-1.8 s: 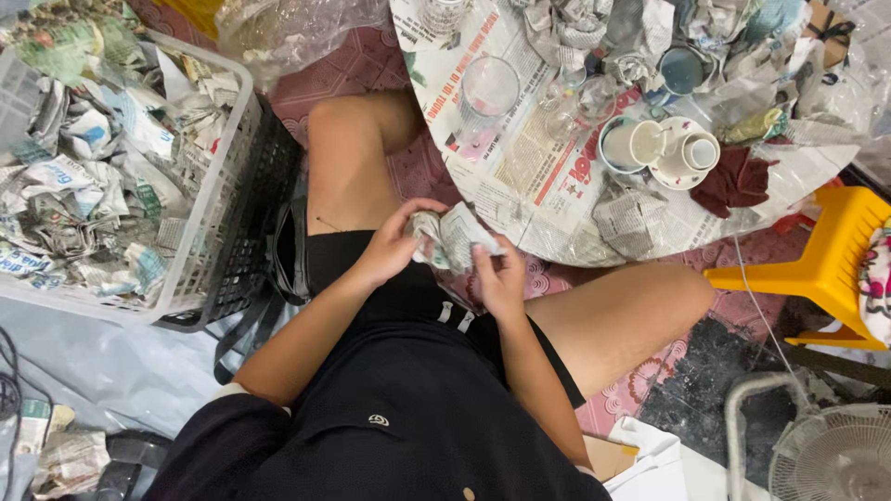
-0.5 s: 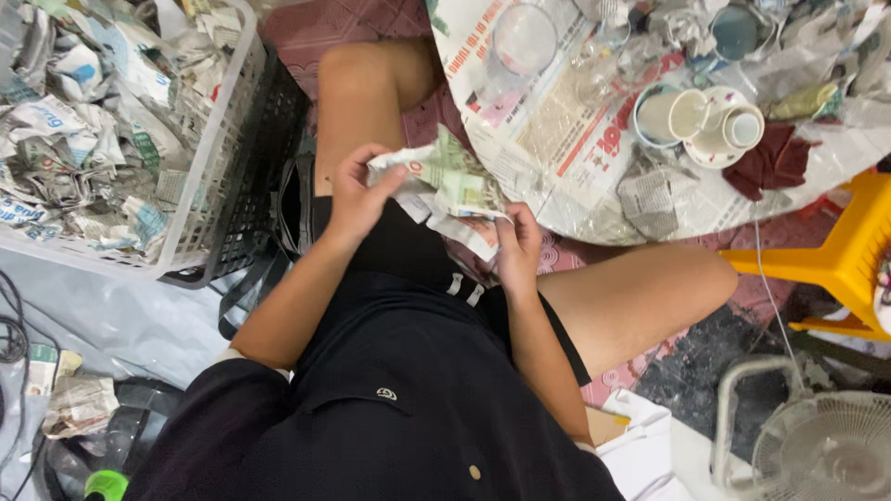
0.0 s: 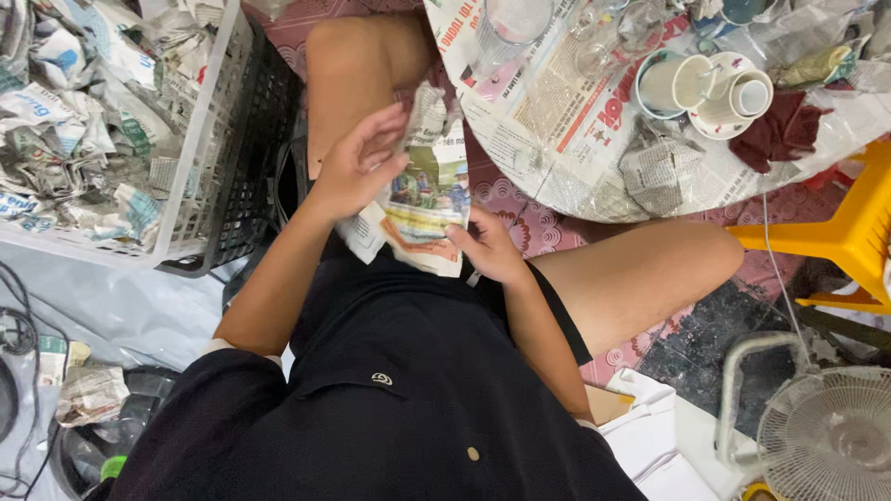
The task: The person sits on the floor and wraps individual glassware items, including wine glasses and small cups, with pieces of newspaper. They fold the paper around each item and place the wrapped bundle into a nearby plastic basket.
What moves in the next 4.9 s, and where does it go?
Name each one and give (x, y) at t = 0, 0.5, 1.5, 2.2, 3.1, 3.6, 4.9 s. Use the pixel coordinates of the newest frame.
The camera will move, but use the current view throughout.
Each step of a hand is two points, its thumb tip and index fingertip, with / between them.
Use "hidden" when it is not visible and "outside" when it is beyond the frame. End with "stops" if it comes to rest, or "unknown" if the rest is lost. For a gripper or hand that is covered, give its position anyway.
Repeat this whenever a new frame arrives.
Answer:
torn newspaper sheet: (420, 195) (427, 171) (376, 176) (379, 186) (387, 192) (384, 190) (417, 176)
left hand: (403, 161)/(396, 108) (401, 156)/(406, 156) (251, 107)/(260, 119) (357, 148)/(332, 158) (417, 188)/(401, 117) (409, 174)/(404, 164) (437, 200)/(440, 183)
right hand: (451, 231)/(443, 217) (471, 200)/(503, 194) (504, 206)/(506, 200) (443, 230)/(440, 212) (457, 207)/(447, 204) (455, 204)/(446, 200) (538, 194)/(535, 170)

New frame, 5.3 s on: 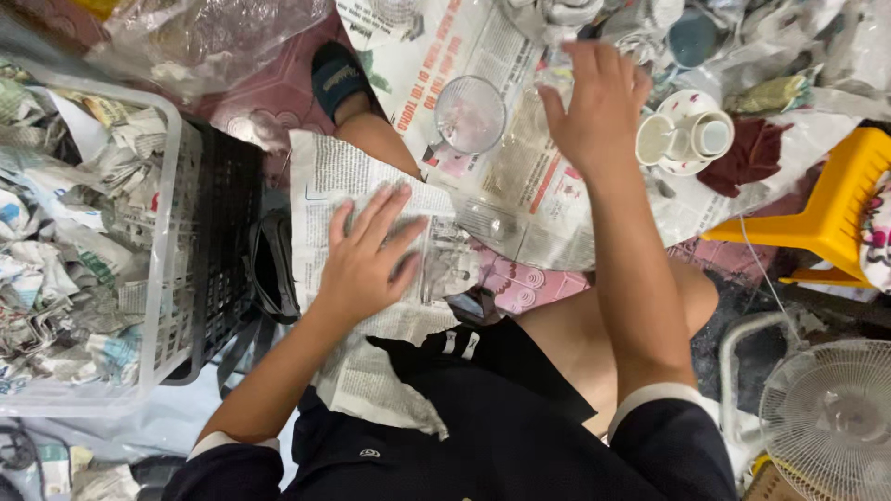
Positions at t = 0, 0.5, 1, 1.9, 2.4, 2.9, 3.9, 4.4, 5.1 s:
torn newspaper sheet: (379, 271) (377, 264) (378, 272) (349, 283) (347, 267) (352, 258) (358, 278) (363, 290) (362, 284)
small clear stemmed glass: (560, 72) (556, 69) (551, 88) (365, 207) (371, 197) (362, 188) hidden hidden hidden
left hand: (417, 257)/(422, 226) (420, 258)/(427, 223) (416, 254)/(416, 237) (330, 197)/(308, 120) (324, 175)/(328, 164) (338, 202)/(333, 166) (334, 221)/(337, 180) (352, 240)/(366, 220) (357, 248)/(367, 238)
right hand: (546, 95)/(566, 52) (562, 76)/(568, 38) (558, 111)/(576, 76) (389, 204)/(399, 177) (382, 215)/(393, 183) (380, 211)/(402, 184) (387, 234)/(385, 220) (403, 233)/(404, 214) (399, 256)/(399, 229)

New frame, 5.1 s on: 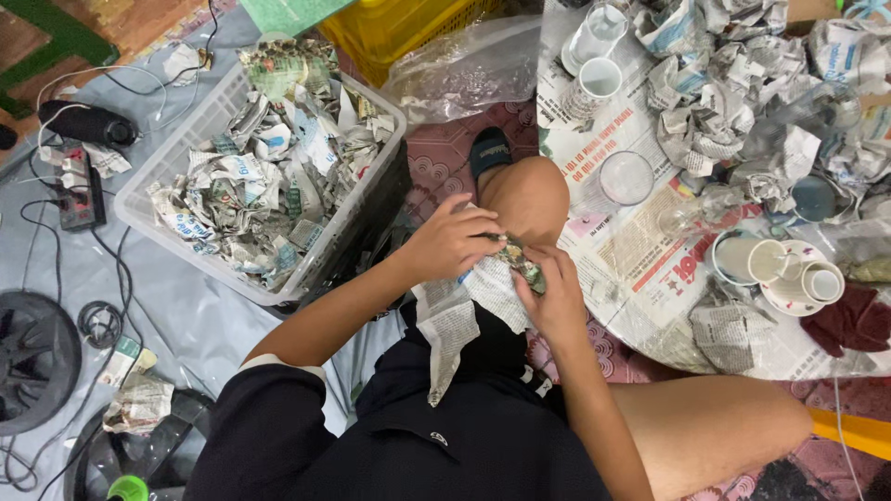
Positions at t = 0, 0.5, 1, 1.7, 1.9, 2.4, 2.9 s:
torn newspaper sheet: (480, 285) (489, 302) (489, 302) (502, 299) (500, 293) (495, 293) (499, 309)
left hand: (490, 257)/(503, 250) (489, 255)/(510, 239) (489, 258)/(497, 249) (480, 268)/(498, 266) (484, 267)/(499, 253) (474, 283)/(492, 268) (478, 307)/(492, 291)
right hand: (515, 277)/(528, 254) (521, 274)/(527, 258) (510, 274)/(522, 244) (511, 275)/(529, 237) (510, 279)/(524, 247) (499, 295)/(512, 280) (495, 315)/(508, 292)

